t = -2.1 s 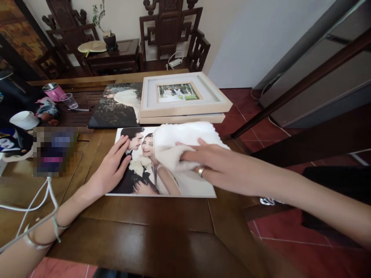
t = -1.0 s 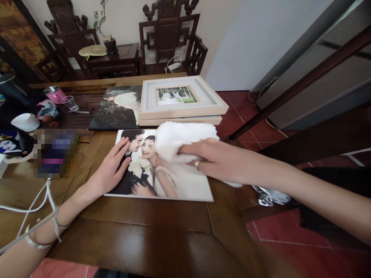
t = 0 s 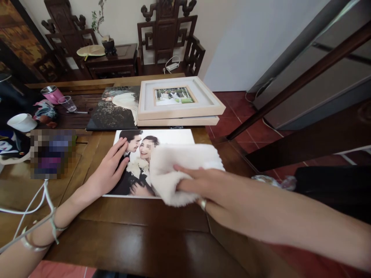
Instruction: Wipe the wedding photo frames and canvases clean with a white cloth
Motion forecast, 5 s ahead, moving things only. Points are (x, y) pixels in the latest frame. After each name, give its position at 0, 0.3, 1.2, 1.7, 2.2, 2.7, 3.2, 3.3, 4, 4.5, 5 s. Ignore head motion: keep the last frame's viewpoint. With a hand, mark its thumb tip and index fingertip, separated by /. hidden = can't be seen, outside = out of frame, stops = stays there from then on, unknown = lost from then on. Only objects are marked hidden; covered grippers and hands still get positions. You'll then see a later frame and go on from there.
white fluffy cloth: (185, 171) (178, 139) (172, 141) (173, 194) (163, 152) (167, 166) (168, 159) (167, 147) (166, 180) (141, 140) (164, 142)
left hand: (129, 158)/(131, 142) (129, 158)/(131, 142) (129, 158)/(131, 142) (129, 158)/(131, 142) (129, 158)/(131, 142) (128, 158)/(131, 142) (128, 157)/(130, 141) (125, 153)/(128, 136) (129, 154)/(135, 145) (135, 159)/(139, 154) (136, 164)/(137, 149)
right hand: (206, 199)/(175, 199) (187, 161)/(164, 159) (177, 159)/(154, 159) (181, 241)/(158, 232) (173, 173)/(147, 172) (168, 205)/(148, 195) (177, 185)/(148, 179) (167, 172)/(143, 166) (177, 212)/(148, 206) (137, 144)/(123, 147) (166, 145)/(152, 149)

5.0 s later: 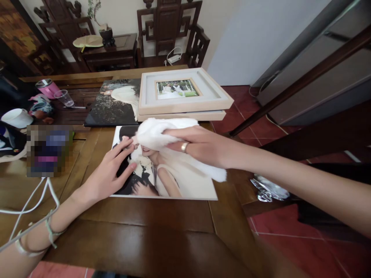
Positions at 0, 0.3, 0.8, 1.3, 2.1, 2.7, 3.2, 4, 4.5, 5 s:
white fluffy cloth: (168, 139) (185, 147) (185, 146) (191, 210) (198, 177) (195, 137) (198, 192) (209, 207) (190, 132) (194, 202)
left hand: (136, 164)/(138, 147) (136, 165)/(138, 146) (132, 162)/(138, 146) (134, 161)/(138, 144) (134, 160)/(140, 144) (134, 160)/(140, 144) (135, 159)/(134, 138) stops
right hand: (171, 142)/(155, 147) (197, 176)/(172, 177) (199, 174)/(169, 168) (236, 246)/(184, 247) (220, 212)/(180, 206) (215, 164)/(186, 158) (241, 228)/(193, 229) (241, 238)/(198, 243) (207, 152)/(179, 149) (225, 245)/(180, 244)

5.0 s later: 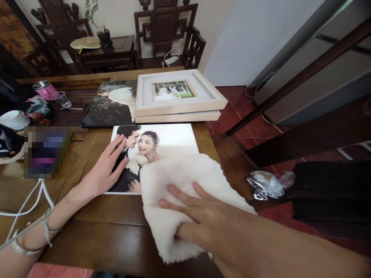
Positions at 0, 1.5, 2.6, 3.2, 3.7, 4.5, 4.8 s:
white fluffy cloth: (187, 201) (174, 143) (171, 178) (167, 138) (163, 184) (152, 190) (161, 152)
left hand: (129, 159)/(129, 140) (128, 160)/(127, 140) (122, 158)/(127, 139) (121, 158)/(127, 139) (121, 158)/(126, 140) (110, 146)/(119, 134) (121, 155)/(124, 139)
right hand: (214, 241)/(172, 241) (181, 169)/(154, 165) (183, 220)/(149, 209) (165, 165)/(144, 157) (177, 220)/(146, 216) (157, 223)/(136, 225) (167, 179)/(140, 171)

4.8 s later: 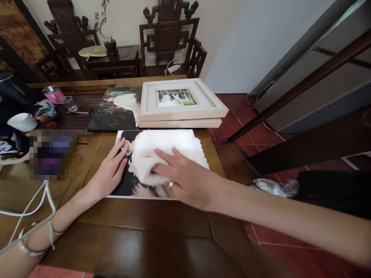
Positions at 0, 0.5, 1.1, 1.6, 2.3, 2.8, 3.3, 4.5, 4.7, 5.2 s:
white fluffy cloth: (166, 156) (134, 137) (191, 142) (183, 171) (194, 205) (191, 148) (196, 213) (176, 205) (176, 163) (181, 166)
left hand: (128, 158)/(131, 143) (128, 159)/(134, 151) (129, 160)/(132, 143) stops
right hand: (172, 183)/(146, 175) (138, 149)/(119, 151) (199, 164)/(174, 161) (201, 200)/(168, 196) (225, 237)/(185, 242) (207, 170)/(179, 169) (230, 254)/(183, 253) (194, 243)/(158, 236) (192, 193)/(159, 186) (190, 201)/(161, 194)

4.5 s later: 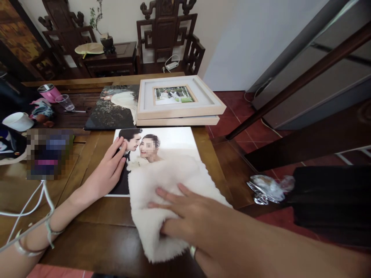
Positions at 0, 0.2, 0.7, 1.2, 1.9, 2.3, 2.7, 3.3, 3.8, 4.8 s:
white fluffy cloth: (173, 202) (173, 161) (177, 163) (169, 174) (172, 190) (166, 175) (169, 143) (165, 193) (163, 139) (166, 147)
right hand: (190, 240)/(155, 234) (189, 190)/(156, 184) (187, 199)/(159, 192) (185, 206)/(155, 204) (175, 229)/(154, 224) (174, 207)/(147, 201) (171, 165)/(149, 159) (171, 228)/(145, 221) (163, 158)/(143, 152) (168, 173)/(146, 166)

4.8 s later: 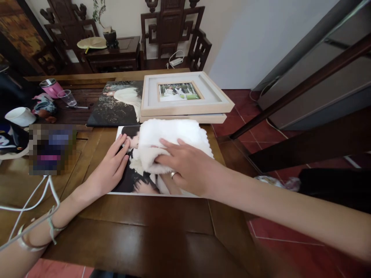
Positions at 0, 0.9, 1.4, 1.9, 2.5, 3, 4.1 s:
white fluffy cloth: (173, 145) (158, 196) (169, 137) (145, 131) (198, 160) (193, 147) (194, 153)
left hand: (129, 157)/(133, 139) (124, 148)/(130, 138) (129, 156)/(131, 139) stops
right hand: (174, 172)/(151, 164) (177, 227)/(156, 235) (178, 159)/(158, 161) (150, 145)/(135, 147) (211, 192)/(178, 188) (213, 170)/(187, 170) (217, 174)/(188, 175)

